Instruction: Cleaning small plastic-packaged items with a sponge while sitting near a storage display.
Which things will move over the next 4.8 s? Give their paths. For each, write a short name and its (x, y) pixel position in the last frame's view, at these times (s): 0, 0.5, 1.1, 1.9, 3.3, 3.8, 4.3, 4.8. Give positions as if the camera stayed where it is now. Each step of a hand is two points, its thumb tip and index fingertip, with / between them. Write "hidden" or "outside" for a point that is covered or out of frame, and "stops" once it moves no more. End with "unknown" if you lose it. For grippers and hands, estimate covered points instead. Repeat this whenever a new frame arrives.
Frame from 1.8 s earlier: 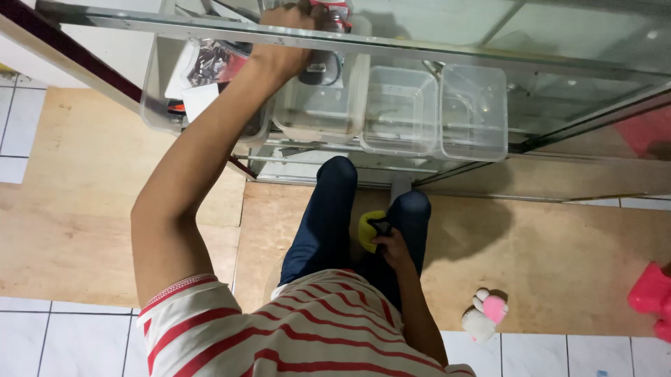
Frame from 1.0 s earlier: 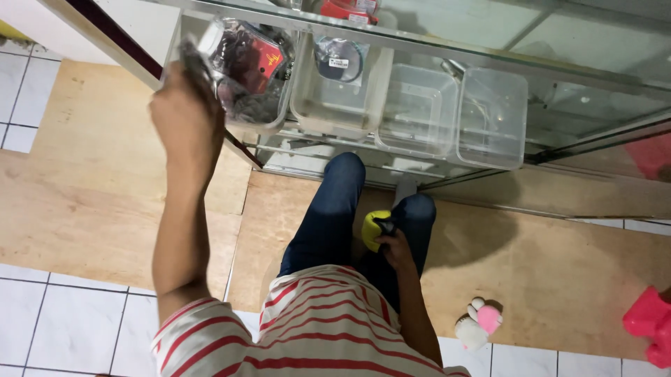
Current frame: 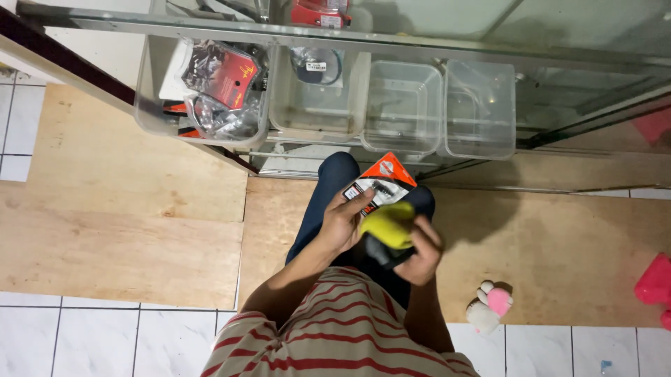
yellow and dark gray cleaning sponge: (389, 232) (393, 235) (388, 238) (442, 243) (388, 230) (437, 217) (466, 215) (460, 209)
orange and white carded package: (380, 185) (382, 185) (392, 189) (392, 202) (403, 198) (393, 202) (386, 192) (392, 191)
left hand: (367, 193)/(381, 182) (370, 192)/(382, 183) (377, 194)/(391, 190) (349, 189)/(398, 167) (351, 196)/(401, 168) (395, 215)/(406, 191) (381, 199)/(389, 181) (388, 205)/(396, 183)
right hand: (395, 245)/(408, 231) (387, 244)/(417, 232) (380, 244)/(397, 233) (433, 244)/(435, 240) (381, 247)/(398, 235) (427, 223)/(440, 208) (454, 216)/(470, 214) (450, 221)/(461, 213)

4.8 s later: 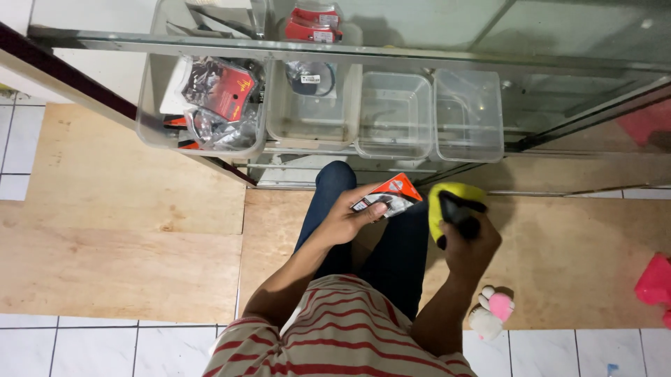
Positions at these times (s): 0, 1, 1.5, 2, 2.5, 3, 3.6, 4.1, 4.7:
yellow and dark gray cleaning sponge: (456, 212) (405, 237) (418, 232) (405, 234) (401, 229) (394, 226) (388, 235) (391, 228) (409, 244)
orange and white carded package: (389, 197) (393, 184) (400, 188) (403, 186) (407, 184) (396, 184) (391, 184) (394, 184) (398, 186)
left hand: (385, 210)/(392, 188) (380, 187)/(386, 166) (370, 186)/(405, 183) (372, 184)/(410, 190) (381, 190)/(407, 182) (370, 194)/(392, 178) (367, 188)/(392, 173) (367, 190)/(402, 198) (373, 189)/(397, 177)
right hand: (446, 223)/(457, 215) (398, 237)/(408, 219) (416, 233)/(425, 214) (396, 224)/(414, 217) (440, 210)/(455, 202) (383, 231)/(403, 215) (388, 227)/(405, 211) (440, 214)/(459, 204) (457, 217)/(461, 206)

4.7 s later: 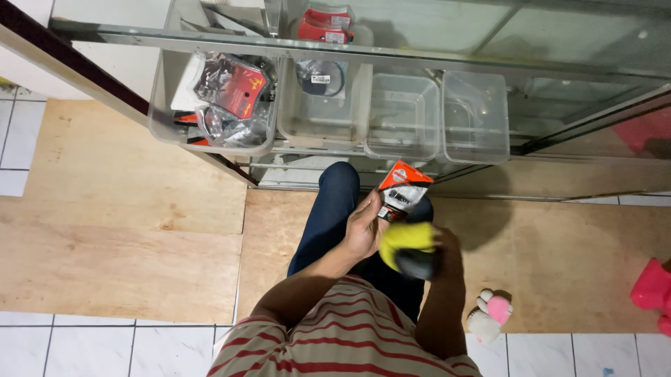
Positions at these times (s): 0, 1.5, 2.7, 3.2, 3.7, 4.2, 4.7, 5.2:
yellow and dark gray cleaning sponge: (410, 249) (438, 234) (414, 239) (388, 240) (423, 239) (387, 297) (410, 268) (393, 260)
orange and white carded package: (402, 191) (421, 200) (425, 195) (310, 132) (355, 217) (375, 220) (401, 208) (380, 219)
left hand: (376, 194)/(400, 182) (402, 211)/(423, 190) (397, 201)/(422, 187) (301, 145)/(296, 118) (355, 208)/(366, 193) (374, 212)/(393, 195) (367, 212)/(390, 208) (327, 209)/(355, 166)
right hand: (458, 224)/(463, 212) (427, 232)/(446, 230) (421, 236)/(441, 224) (384, 257)/(393, 247) (390, 259)/(408, 247) (365, 287)/(386, 270) (402, 282)/(392, 243) (394, 259)/(409, 235)

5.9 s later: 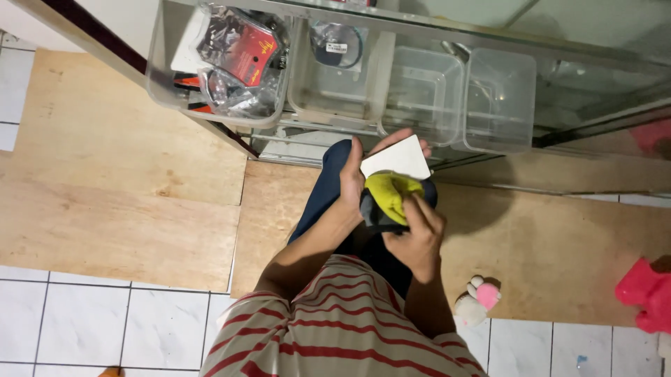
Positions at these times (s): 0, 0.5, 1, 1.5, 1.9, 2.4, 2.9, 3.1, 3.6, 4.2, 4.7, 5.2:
yellow and dark gray cleaning sponge: (390, 201) (389, 217) (388, 215) (392, 216) (412, 206) (403, 213) (412, 205) (408, 223) (402, 221) (432, 205) (423, 211) (414, 211)
orange and white carded package: (396, 162) (396, 179) (398, 180) (401, 181) (400, 185) (404, 187) (400, 190) (401, 189) (398, 188) (396, 190) (397, 190) (392, 182)
left hand: (351, 136)/(411, 130) (368, 156)/(411, 150) (370, 156)/(416, 153) (370, 155)/(420, 157) (374, 156)/(424, 160) (378, 159)/(426, 165) (382, 160)/(427, 167) (377, 156)/(424, 163) (375, 157)/(419, 165) (376, 153)/(422, 164) (379, 153)/(423, 163) (372, 150)/(415, 153)
right hand: (382, 221)/(391, 200) (389, 226)/(397, 209) (389, 228)/(398, 213) (395, 227)/(404, 213) (414, 219)/(425, 208) (397, 225)/(414, 211) (415, 211)/(429, 198) (393, 227)/(405, 207) (390, 228)/(401, 206) (402, 211)/(416, 197) (407, 213)/(424, 198) (407, 218)/(420, 206)

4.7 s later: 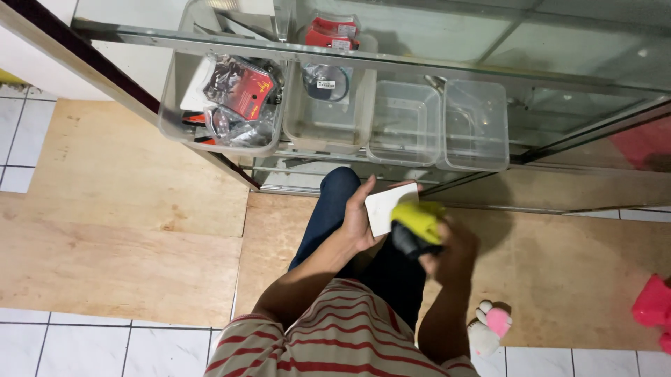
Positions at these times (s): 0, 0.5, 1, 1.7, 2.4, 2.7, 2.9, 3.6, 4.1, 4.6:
yellow and dark gray cleaning sponge: (417, 227) (410, 228) (416, 228) (421, 209) (384, 249) (392, 233) (394, 216) (401, 219) (403, 221) (408, 222)
orange and white carded package: (391, 208) (386, 202) (386, 202) (387, 208) (382, 218) (362, 216) (364, 197) (346, 45) (339, 68) (347, 82)
left hand: (372, 175)/(414, 182) (365, 173)/(406, 173) (361, 170)/(405, 174) (372, 182)/(407, 183) (367, 211)/(392, 196) (358, 232)/(356, 208) (357, 204)/(355, 189) (326, 35)/(342, 24) (343, 44)/(349, 14) (369, 42)/(360, 38)
right hand: (403, 230)/(417, 215) (404, 236)/(415, 223) (397, 240)/(405, 220) (418, 220)/(436, 212) (384, 254)/(390, 244) (393, 245)/(387, 228) (394, 229)/(391, 208) (401, 229)/(397, 212) (404, 230)/(399, 214) (410, 230)/(407, 220)

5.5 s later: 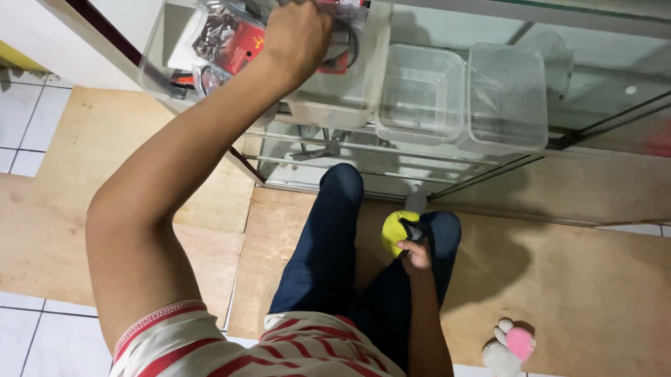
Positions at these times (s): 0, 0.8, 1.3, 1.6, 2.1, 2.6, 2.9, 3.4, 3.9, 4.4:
yellow and dark gray cleaning sponge: (402, 232) (404, 234) (404, 235) (402, 234) (404, 240) (399, 224) (370, 215) (380, 234) (370, 238) (359, 245)
orange and white carded package: (334, 52) (330, 50) (294, 89) stops
red parts packet in clear plastic: (231, 42) (231, 42) (220, 19) (239, 25) (266, 160) (358, 210) (350, 199) (350, 200) (352, 202) (360, 205)
left hand: (315, 32)/(314, 35) (316, 32)/(322, 9) (265, 47)/(241, 5) (256, 58)/(246, 47) (259, 167)/(262, 154) (356, 214)/(365, 182) (345, 210)/(356, 177) (330, 191)/(358, 170) (337, 200)/(359, 176) (336, 200)/(363, 179)
right hand: (403, 242)/(401, 233) (405, 242)/(401, 234) (406, 244)/(401, 234) (405, 242)/(401, 234) (404, 249)/(405, 229) (392, 227)/(412, 219) (364, 215)/(381, 209) (377, 233)/(388, 226) (369, 239)/(376, 230) (363, 251)/(366, 236)

